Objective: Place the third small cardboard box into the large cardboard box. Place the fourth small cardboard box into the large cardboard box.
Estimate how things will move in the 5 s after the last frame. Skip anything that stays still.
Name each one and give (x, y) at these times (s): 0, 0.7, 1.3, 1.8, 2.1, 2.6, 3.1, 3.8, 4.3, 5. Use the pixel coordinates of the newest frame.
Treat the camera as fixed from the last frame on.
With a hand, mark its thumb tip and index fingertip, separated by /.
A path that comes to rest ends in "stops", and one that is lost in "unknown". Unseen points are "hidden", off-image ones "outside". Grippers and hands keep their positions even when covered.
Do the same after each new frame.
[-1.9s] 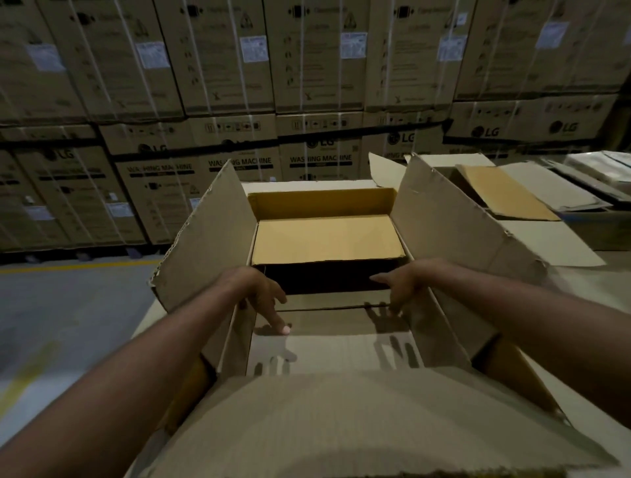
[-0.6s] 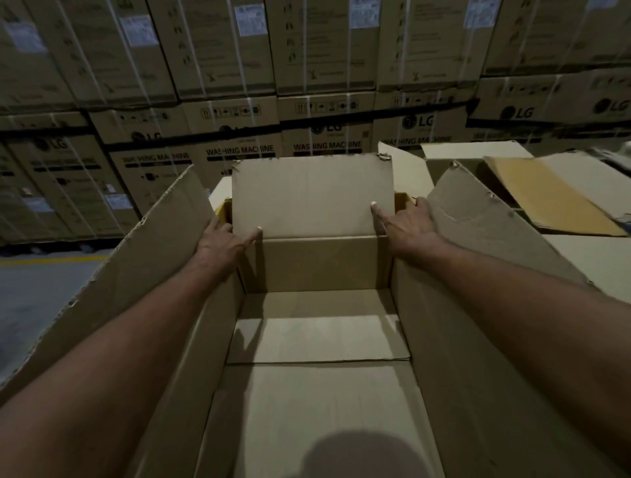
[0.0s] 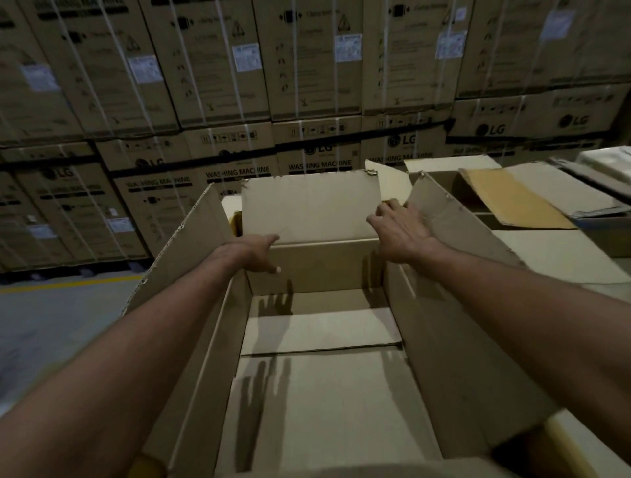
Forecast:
open brown cardboard box with frayed flaps: (320, 330) (323, 346) (323, 342) (231, 282) stops
open cardboard box with orange outer flaps: (483, 207) (483, 207) (483, 207) (483, 207) (483, 207) (483, 207) (483, 207) (498, 216) (484, 219) (492, 217)
left hand: (278, 270)/(278, 234) (181, 249)/(180, 241) (191, 275)/(195, 235) (274, 446)/(290, 356) (380, 445)/(354, 361) outside outside (484, 219)/(447, 219) (445, 226)/(429, 233) (453, 229)/(443, 239)
right hand: (380, 243)/(373, 221) (450, 267)/(462, 244) (439, 282)/(440, 260) (472, 424)/(430, 367) (482, 411)/(456, 341) outside (625, 270)/(620, 275) (547, 227)/(561, 207) (544, 219)/(549, 215) (583, 202)/(578, 220)

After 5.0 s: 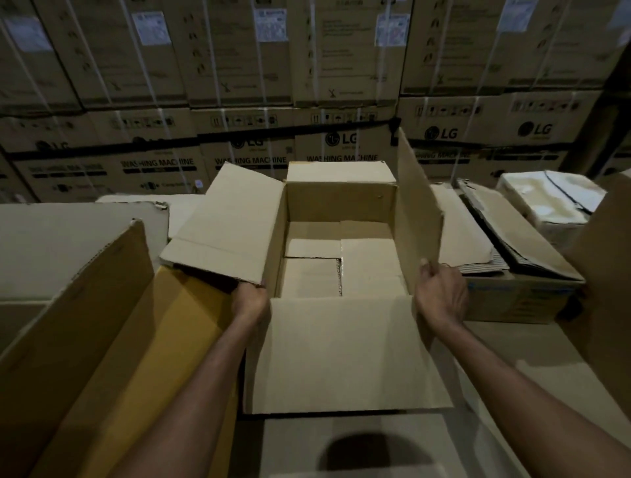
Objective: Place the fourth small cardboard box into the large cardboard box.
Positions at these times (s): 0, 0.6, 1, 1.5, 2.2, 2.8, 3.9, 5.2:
open brown cardboard box with frayed flaps: (54, 306) (54, 306) (54, 306) (54, 306) (54, 306) (54, 306) (54, 306) outside
open cardboard box with orange outer flaps: (340, 261) (359, 214) (367, 237) (350, 379) hidden hidden outside outside
left hand: (263, 282)/(258, 292) (218, 236)/(227, 235) (169, 281)/(192, 279) outside/(58, 458) unknown
right hand: (430, 260)/(426, 281) (557, 238)/(516, 268) outside outside/(584, 474) unknown

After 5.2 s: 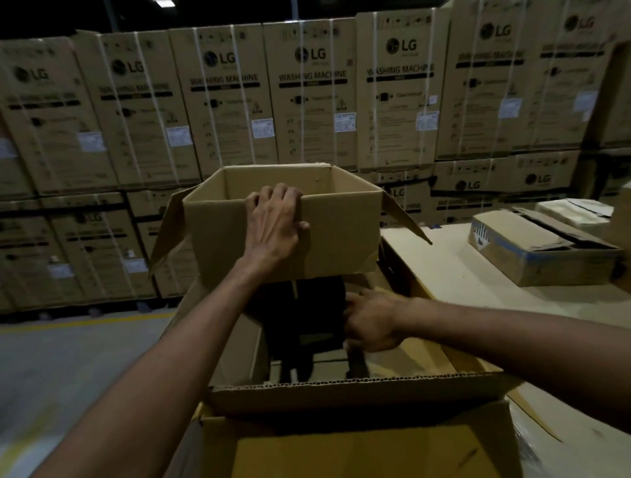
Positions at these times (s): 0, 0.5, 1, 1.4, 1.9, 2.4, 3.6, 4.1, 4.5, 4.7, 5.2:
open brown cardboard box with frayed flaps: (330, 360) (346, 347) (352, 382) stops
open cardboard box with orange outer flaps: (286, 227) (296, 214) (333, 264) (334, 284) (332, 285) (331, 294) (332, 304) (331, 296) (331, 290) (335, 287) (338, 296)
left hand: (308, 221)/(297, 194) (315, 206)/(300, 178) (350, 236)/(349, 219) (364, 272)/(364, 256) (247, 278)/(217, 252) (202, 263)/(166, 252) (231, 224)/(230, 206) unknown
right hand: (348, 341)/(357, 342) (436, 268)/(429, 264) (441, 192)/(420, 209) (395, 250)/(396, 231) (425, 260)/(422, 248) (418, 248)/(419, 261) (417, 255)/(427, 265) unknown

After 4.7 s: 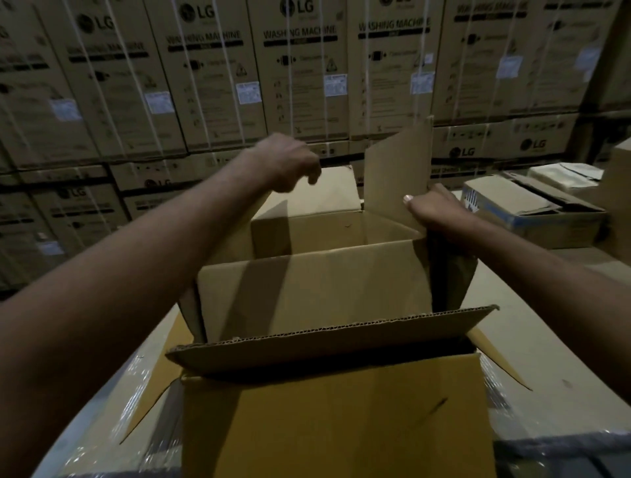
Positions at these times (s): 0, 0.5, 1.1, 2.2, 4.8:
open cardboard box with orange outer flaps: (315, 251) (318, 260) (313, 276) (315, 214) (324, 279)
left hand: (295, 175)/(312, 171) (225, 199)/(219, 151) (234, 308)/(227, 296) (209, 200)/(204, 201) (296, 327)/(328, 300)
right hand: (407, 197)/(424, 194) (402, 208)/(413, 220) (402, 258)/(414, 275) (433, 179)/(439, 194) (417, 274)/(431, 189)

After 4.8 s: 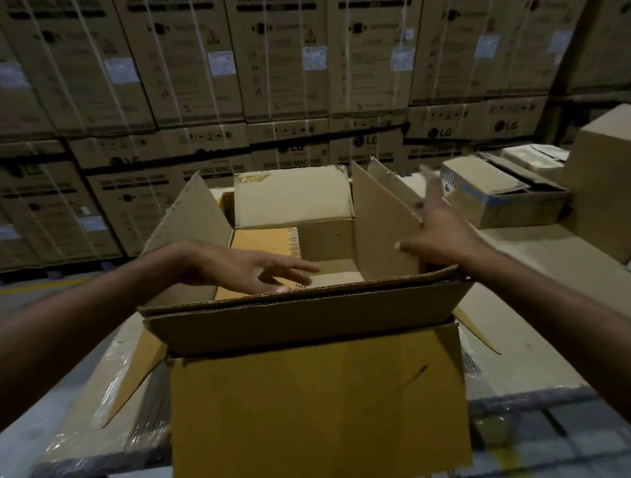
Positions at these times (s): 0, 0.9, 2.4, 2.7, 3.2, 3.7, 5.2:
open cardboard box with orange outer flaps: (311, 256) (297, 274) (301, 278) (301, 276) (300, 271) (297, 274) outside
left hand: (284, 304)/(315, 276) (309, 310)/(312, 308) (196, 228)/(188, 197) (196, 225)/(189, 201) (201, 225)/(196, 201) (210, 268)/(204, 245) (607, 278)/(599, 254)
right hand: (401, 250)/(415, 166) (339, 270)/(312, 259) (379, 190)/(380, 166) (379, 186)/(378, 170) (370, 197)/(371, 183) (366, 243)/(369, 233) (612, 275)/(606, 270)

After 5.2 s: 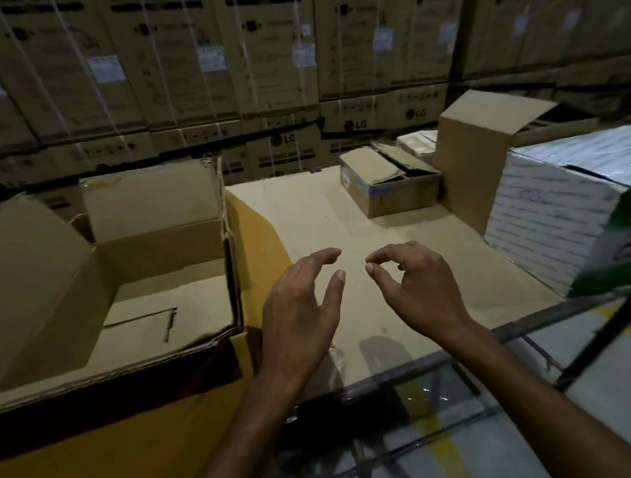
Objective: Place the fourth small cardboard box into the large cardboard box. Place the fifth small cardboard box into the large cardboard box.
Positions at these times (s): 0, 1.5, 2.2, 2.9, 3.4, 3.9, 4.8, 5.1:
torn cardboard box with blue tape: (388, 179) (388, 179) (388, 180) (387, 195) (380, 196) (384, 196) (403, 140) (348, 85)
left hand: (341, 272)/(337, 249) (437, 188)/(430, 177) (386, 167)/(381, 169) (381, 193)/(365, 189) (377, 215)/(349, 214) (374, 213)/(354, 217) (436, 178)/(369, 128) (326, 146)/(247, 61)
right hand: (371, 264)/(369, 260) (460, 180)/(455, 178) (417, 166)/(424, 167) (413, 185)/(428, 182) (431, 190)/(442, 169) (439, 155)/(442, 136) (539, 157)/(521, 119) (476, 126)/(474, 79)

